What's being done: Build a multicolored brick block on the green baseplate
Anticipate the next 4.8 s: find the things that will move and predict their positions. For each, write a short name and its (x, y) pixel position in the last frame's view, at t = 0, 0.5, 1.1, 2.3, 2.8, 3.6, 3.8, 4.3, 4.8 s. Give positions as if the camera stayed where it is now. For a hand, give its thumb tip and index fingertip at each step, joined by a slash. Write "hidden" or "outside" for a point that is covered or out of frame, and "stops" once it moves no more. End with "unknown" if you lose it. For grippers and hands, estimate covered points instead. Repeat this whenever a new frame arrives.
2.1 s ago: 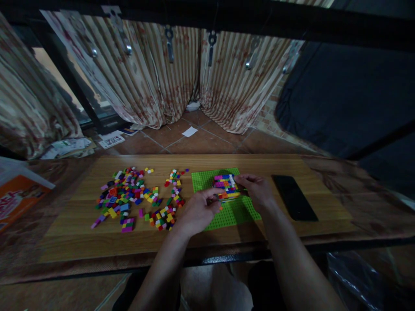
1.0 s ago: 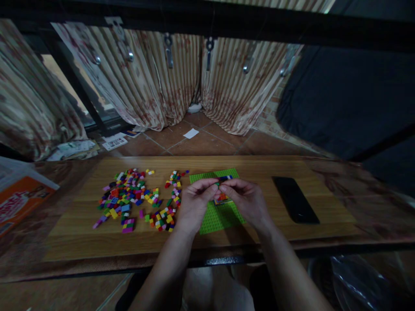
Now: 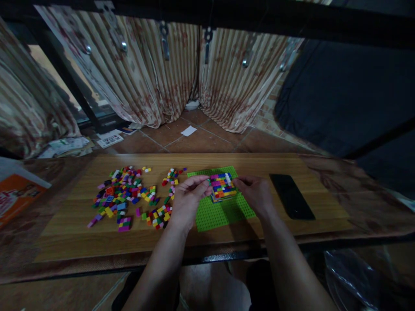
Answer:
small dark green brick: (209, 182) (209, 184) (209, 183) (218, 186) (219, 184) hidden hidden hidden hidden
left hand: (213, 182)/(210, 179) (213, 183)/(210, 180) (213, 183)/(210, 181) (219, 190)/(218, 179) (219, 191)/(221, 182) (208, 184)/(206, 179) (209, 188)/(205, 180) (212, 191)/(208, 181) (213, 188)/(213, 180)
right hand: (233, 179)/(232, 182) (233, 175)/(233, 184) (231, 177)/(233, 183) (223, 183)/(221, 182) (218, 186)/(219, 189) (236, 181)/(237, 180) (233, 184)/(231, 181) (235, 183)/(231, 167) (235, 183)/(231, 174)

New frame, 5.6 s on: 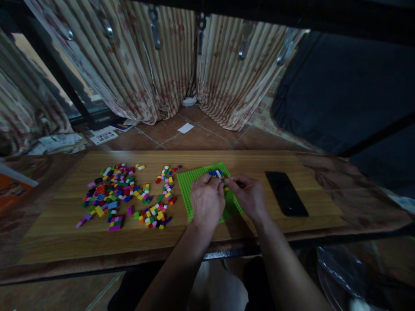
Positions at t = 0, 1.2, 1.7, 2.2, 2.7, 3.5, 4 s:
green baseplate with multicolored brick block: (209, 192) (213, 193) (225, 201) stops
magenta, yellow and green brick cluster: (115, 224) (115, 224) (115, 224) (115, 224) (115, 224) (107, 229) outside
left hand: (221, 184)/(222, 184) (219, 183)/(222, 184) (189, 177)/(187, 172) (177, 270)/(178, 260) (151, 284)/(158, 268) (118, 232)/(114, 227) outside
right hand: (227, 179)/(225, 183) (223, 176)/(225, 181) (244, 170)/(235, 176) (235, 194)/(229, 193) (246, 207)/(241, 200) (247, 206)/(246, 201) outside

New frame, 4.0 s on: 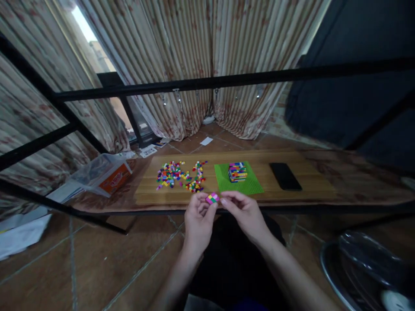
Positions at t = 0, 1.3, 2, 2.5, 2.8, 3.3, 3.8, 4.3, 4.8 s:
magenta, yellow and green brick cluster: (213, 199) (227, 188) (220, 186) (221, 186) (221, 186) (221, 187) (220, 186) (219, 184) (224, 184)
left hand: (216, 203)/(210, 199) (234, 187)/(230, 190) (224, 186)/(224, 186) (224, 187)/(224, 187) (225, 187)/(224, 187) (225, 187)/(224, 186) (224, 187)/(224, 186) (224, 183)/(223, 185) (229, 183)/(227, 185)
right hand: (222, 200)/(220, 197) (256, 169)/(255, 172) (246, 168)/(246, 168) (247, 167)/(248, 167) (246, 165)/(247, 165) (244, 166)/(245, 166) (243, 165)/(243, 166) (250, 162)/(249, 166) (242, 169)/(242, 171)

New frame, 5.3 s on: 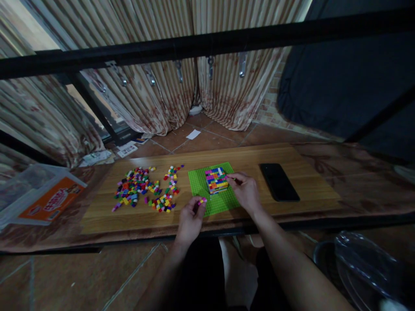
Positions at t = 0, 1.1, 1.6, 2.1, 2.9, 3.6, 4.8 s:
magenta, yellow and green brick cluster: (202, 200) (202, 201) (202, 201) (202, 201) (202, 201) (205, 183) (222, 181)
small magenta brick: hidden hidden hidden hidden hidden (236, 170) (230, 181)
left hand: (205, 204)/(206, 202) (206, 204)/(206, 202) (206, 205)/(207, 203) (206, 203)/(205, 203) (206, 204)/(206, 204) (206, 186)/(205, 179) (226, 184)/(221, 180)
right hand: (228, 178)/(224, 178) (224, 177)/(225, 174) (223, 177)/(226, 174) (224, 177)/(225, 177) (222, 178)/(223, 180) (237, 171)/(236, 171) (233, 178)/(230, 183)

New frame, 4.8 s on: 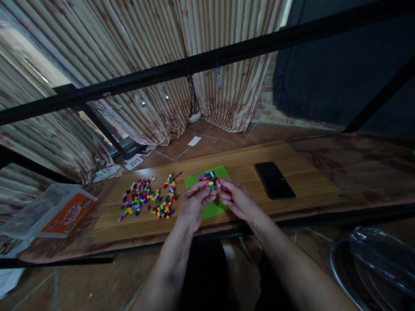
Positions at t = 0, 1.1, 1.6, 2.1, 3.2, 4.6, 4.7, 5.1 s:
magenta, yellow and green brick cluster: (211, 185) (237, 179) (239, 181) (236, 181) (235, 180) (235, 186) (236, 186) (235, 190)
magenta brick: (207, 184) (206, 188) (209, 177) (208, 176) (209, 174) (204, 178) stops
left hand: (214, 188)/(211, 184) (207, 188)/(206, 184) (207, 177)/(209, 176) (206, 177)/(207, 175) (208, 176)/(209, 174) (192, 192)/(191, 186) (183, 201)/(182, 194) (167, 200)/(169, 199)
right hand: (220, 181)/(220, 186) (235, 176)/(234, 179) (237, 173)/(236, 177) (234, 173)/(233, 177) (232, 174)/(231, 178) (230, 177)/(233, 181) (231, 177)/(233, 182) (229, 181)/(231, 184)

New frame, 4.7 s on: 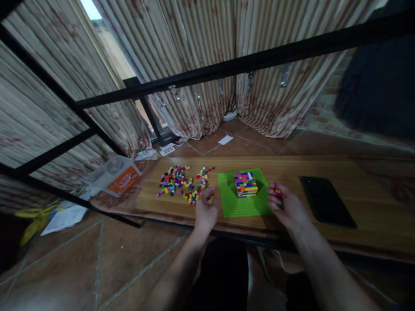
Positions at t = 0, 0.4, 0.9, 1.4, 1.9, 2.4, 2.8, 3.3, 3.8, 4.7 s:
magenta, yellow and green brick cluster: (277, 193) (275, 196) (264, 200) (252, 202) (241, 204) (242, 209) (239, 208) hidden hidden (276, 196)
light blue brick: hidden hidden hidden hidden hidden hidden hidden hidden (231, 204) (270, 185)
left hand: (215, 193)/(215, 187) (198, 188)/(200, 188) (207, 195)/(209, 194) (234, 208)/(230, 210) (221, 203)/(220, 202) (193, 188)/(195, 186) (174, 189)/(172, 188) (181, 187)/(183, 187) (235, 206)/(230, 205) (242, 177)/(245, 177)
right hand: (273, 182)/(274, 187) (269, 185)/(270, 189) (256, 189)/(255, 194) (231, 205)/(235, 213) (239, 198)/(237, 201) (236, 197)/(234, 204) (233, 199)/(232, 203) (233, 198)/(231, 203) (233, 199)/(234, 206) (272, 184)/(274, 191)

